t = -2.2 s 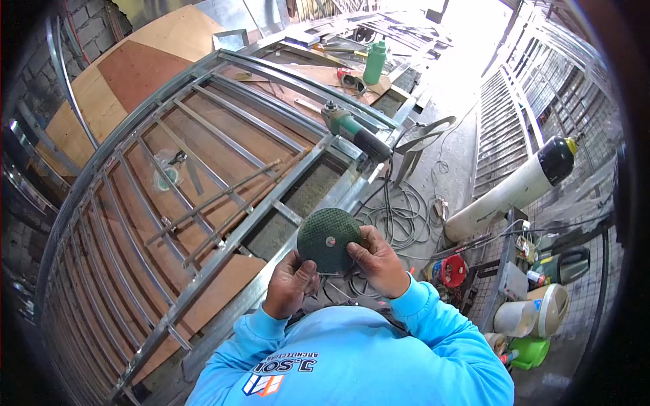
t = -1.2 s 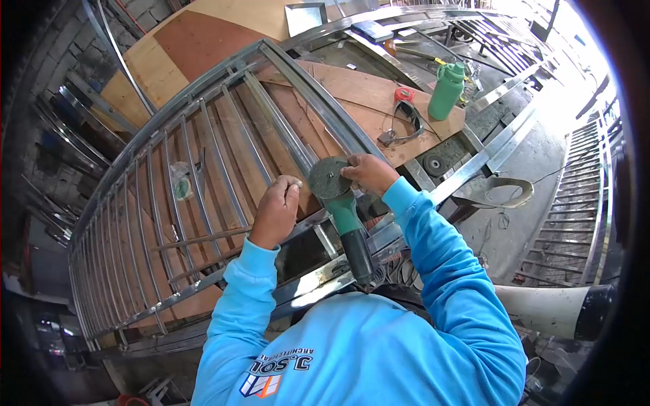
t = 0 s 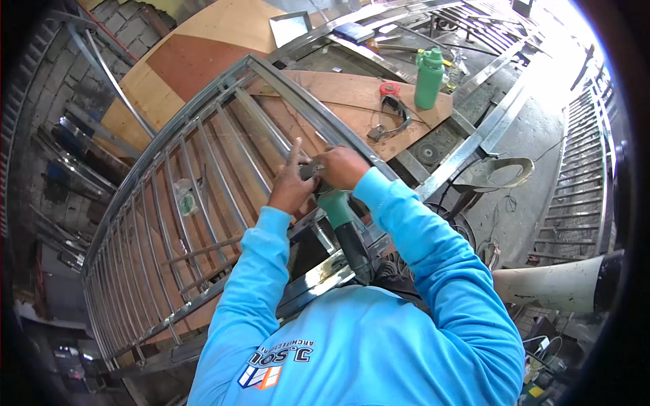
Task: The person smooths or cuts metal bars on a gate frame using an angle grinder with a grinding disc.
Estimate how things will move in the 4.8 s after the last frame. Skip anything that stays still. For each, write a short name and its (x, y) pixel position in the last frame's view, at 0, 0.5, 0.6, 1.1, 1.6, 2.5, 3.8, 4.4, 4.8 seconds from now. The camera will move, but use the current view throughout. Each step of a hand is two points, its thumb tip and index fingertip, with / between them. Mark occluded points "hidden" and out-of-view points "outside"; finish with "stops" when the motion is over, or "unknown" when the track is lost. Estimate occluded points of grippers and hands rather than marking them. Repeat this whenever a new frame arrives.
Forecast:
green grinding disc: (313, 173) (316, 175) (315, 176) (316, 176) (313, 177) (304, 165) (321, 362) (282, 383) (296, 393)
green and black angle grinder: (338, 213) (338, 213) (338, 213) (338, 213) (338, 213) (313, 221) (286, 367) (258, 393) (271, 403)
small metal lock nut: (313, 168) hidden hidden hidden (315, 176) (305, 163) hidden (286, 386) (289, 390)
left hand: (316, 176)/(297, 141) (296, 217)/(285, 201) (291, 226)/(281, 212) (267, 257)/(256, 245) (260, 263)/(249, 253) (302, 198)/(303, 184) (309, 371)/(326, 337) (262, 390)/(297, 360) (285, 405)/(314, 370)
right hand: (322, 173)/(319, 165) (325, 175)/(320, 171) (326, 174)/(320, 170) (315, 175)/(316, 167) (302, 164)/(325, 164) (302, 251)/(328, 208) (315, 368)/(306, 354) (267, 396)/(288, 386) (280, 403)/(295, 393)

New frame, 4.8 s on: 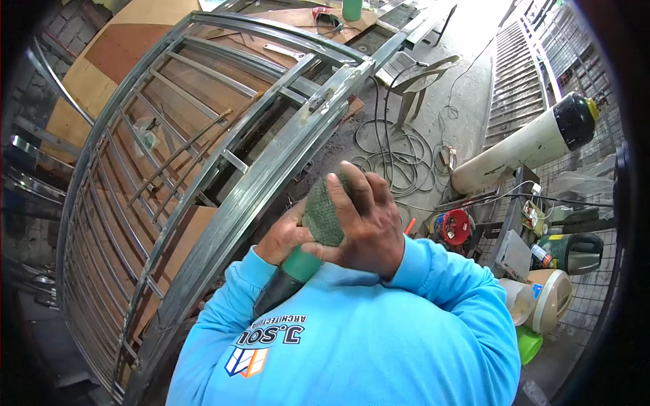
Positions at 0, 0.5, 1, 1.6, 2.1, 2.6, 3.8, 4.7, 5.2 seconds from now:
green grinding disc: (329, 210) (324, 221) (309, 234) (303, 240) (249, 189) (109, 174) (49, 256) (56, 265) (45, 247)
green and black angle grinder: (301, 265) (287, 272) (278, 280) (282, 280) (261, 260) (191, 196) (122, 270) (124, 278) (102, 251)
small metal lock nut: (318, 210) (325, 222) (314, 232) (282, 213) (247, 192) hidden hidden hidden hidden
black grinder power cord: hidden hidden hidden hidden hidden hidden (227, 250) (241, 251) (258, 238)
left hand: (324, 233)/(333, 191) (297, 248)/(323, 210) (284, 257)/(310, 213) (295, 267)/(299, 219) (247, 228)/(269, 195) (191, 228)/(235, 180) (131, 303)/(142, 241) (131, 308)/(142, 258) (108, 281)/(118, 226)
right hand: (314, 248)/(331, 181) (342, 253)/(327, 191) (327, 260)/(335, 236) (291, 249)/(288, 220) (288, 208)/(286, 174) (243, 298)/(258, 198) (306, 194)/(305, 181) (306, 208)/(302, 191) (336, 206)/(331, 190)

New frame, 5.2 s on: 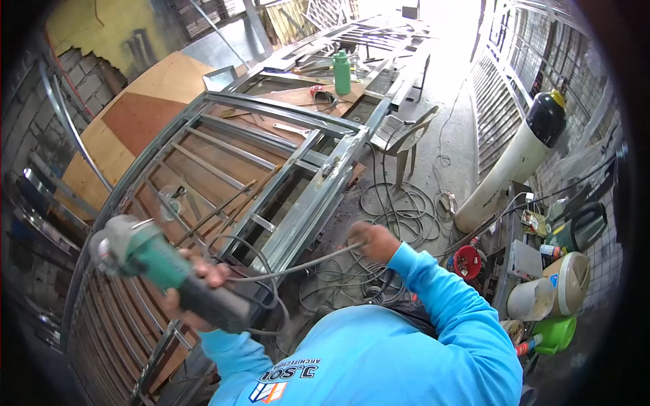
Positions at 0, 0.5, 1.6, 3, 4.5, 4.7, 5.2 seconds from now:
green grinding disc: (103, 252) (54, 312) hidden (189, 108) (190, 123) (208, 123) (308, 58)
green and black angle grinder: (165, 268) (111, 324) (138, 205) (220, 141) (228, 149) (248, 157) (345, 97)
black grinder power cord: (300, 267) (313, 286) (332, 159) (339, 137) (334, 159) (357, 185) (427, 144)
white extension socket with cable: hidden hidden (355, 130) (359, 128) hidden (390, 231) (390, 231)
left hand: (168, 293)/(183, 249) (112, 332)/(108, 302) (147, 236)/(160, 207) (224, 136)/(216, 144) (243, 163)/(239, 159) (256, 163)/(256, 158) (357, 111)/(354, 102)
right hand: (355, 246)/(350, 234) (442, 202)/(444, 204) (365, 137)/(360, 127) (365, 117)/(365, 112) (407, 111)/(406, 113) (457, 140)/(455, 150) (469, 132)/(460, 141)

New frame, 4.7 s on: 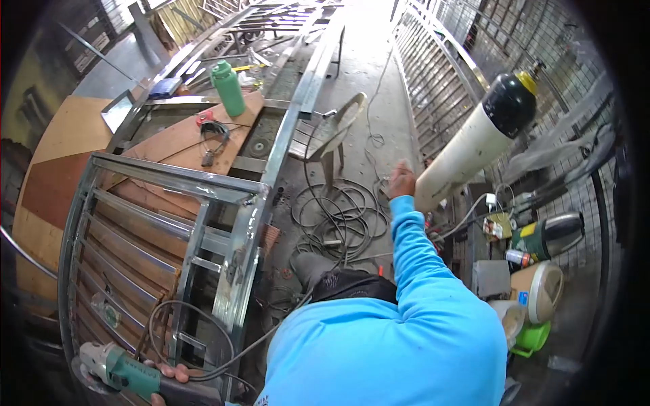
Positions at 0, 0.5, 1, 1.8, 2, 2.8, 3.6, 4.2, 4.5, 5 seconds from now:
green grinding disc: (88, 374) (97, 255) (273, 88) (244, 237) (256, 312) (286, 311) (288, 317) (279, 325) (297, 310) (256, 346)
green and black angle grinder: (139, 378) (191, 276) (315, 107) (301, 222) (309, 290) (297, 338) (297, 336) (293, 337) (305, 327) (286, 371)
small metal lock nut: hidden hidden hidden hidden hidden (284, 311) (287, 317) (277, 325) (296, 309) (255, 349)
black grinder power cord: (266, 335) (357, 219) (399, 116) (311, 123) (299, 202) (341, 274) (306, 272) (288, 277) (291, 278) (295, 268)
white extension socket with cable: (332, 244) (332, 244) (332, 244) (332, 244) (332, 244) (332, 244) (332, 244) (332, 251) (328, 237) (305, 155)
left hand: (152, 392)/(145, 358) (217, 313)/(212, 255) (339, 111)/(321, 116) (333, 216)/(308, 218) (334, 282)/(312, 280) (307, 352)/(302, 343) (309, 340)/(300, 345) (299, 337)/(290, 336) (317, 333)/(306, 335) (307, 385)/(291, 368)
right hand: (397, 162)/(394, 171) (411, 140)/(400, 152) (402, 117)/(405, 124) (328, 98)/(325, 96) (322, 152)/(317, 147) (384, 256)/(386, 252) (339, 266)/(338, 263) (315, 260)/(315, 259) (328, 273)/(329, 270) (333, 162)/(334, 157)

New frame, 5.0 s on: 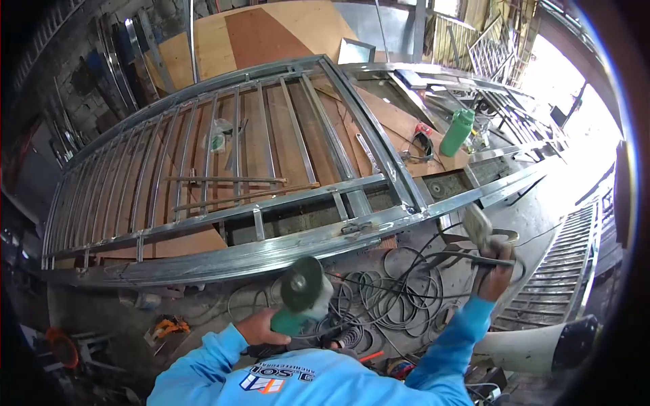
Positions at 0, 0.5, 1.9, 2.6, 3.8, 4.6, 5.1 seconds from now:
green grinding disc: (302, 283) (166, 272) (168, 275) (160, 261) (146, 248) (379, 148) (440, 168)
green and black angle grinder: (289, 319) (191, 306) (211, 302) (201, 289) (177, 274) (359, 203) (412, 232)
small metal lock nut: (299, 283) hidden hidden hidden hidden (379, 146) (442, 164)
black grinder power cord: (406, 274) (277, 226) (313, 219) (302, 216) (302, 217) (312, 210) (312, 259)
white extension socket with cable: (477, 225) (303, 150) (318, 144) (321, 175) (331, 176) stops
left hand: (288, 342)/(292, 322) (192, 327)/(206, 311) (220, 322)/(225, 300) (207, 305)/(217, 284) (180, 288)/(192, 276) (341, 265)/(332, 240) (236, 201)/(232, 195)
right hand: (489, 246)/(492, 244) (324, 122)/(319, 127) (344, 156)/(350, 153) (321, 144)/(334, 150) (330, 167)/(333, 149) (371, 193)/(354, 187) (433, 217)/(411, 206)

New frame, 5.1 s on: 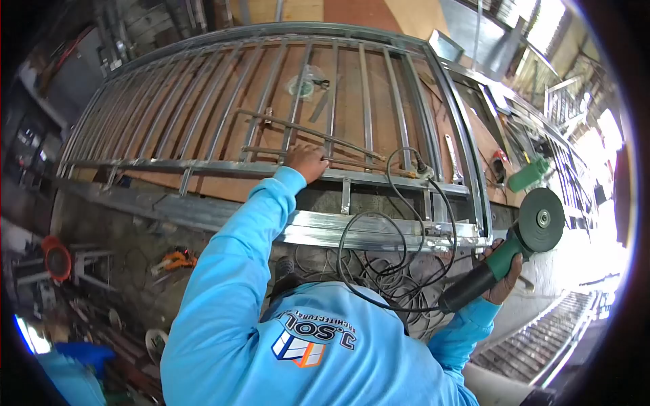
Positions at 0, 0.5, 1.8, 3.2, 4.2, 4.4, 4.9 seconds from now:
green grinding disc: (541, 219) (531, 324) (359, 283) (315, 249) (378, 257) (396, 275) (361, 275)
green and black angle grinder: (500, 262) (468, 367) (363, 326) (341, 289) (377, 306) (384, 321) (360, 321)
small metal lock nut: (543, 217) (531, 323) (357, 282) (312, 250) (375, 256) (394, 273) (359, 275)
black grinder power cord: (401, 254) (413, 231) (395, 238) (379, 225) (386, 210) (399, 224) (402, 238)
rusty metal rod: (330, 160) (268, 162) (288, 215) (243, 217) (261, 223) stops
left hand: (327, 162)/(322, 153) (250, 157)/(250, 155) (292, 222)/(293, 216) (280, 236)/(278, 223) stops
right hand: (521, 257)/(506, 239) (489, 356)/(504, 348) (350, 320)/(380, 300) (330, 272)/(349, 253) (382, 293)/(395, 281) (395, 311)/(407, 299) (366, 311)/(384, 293)

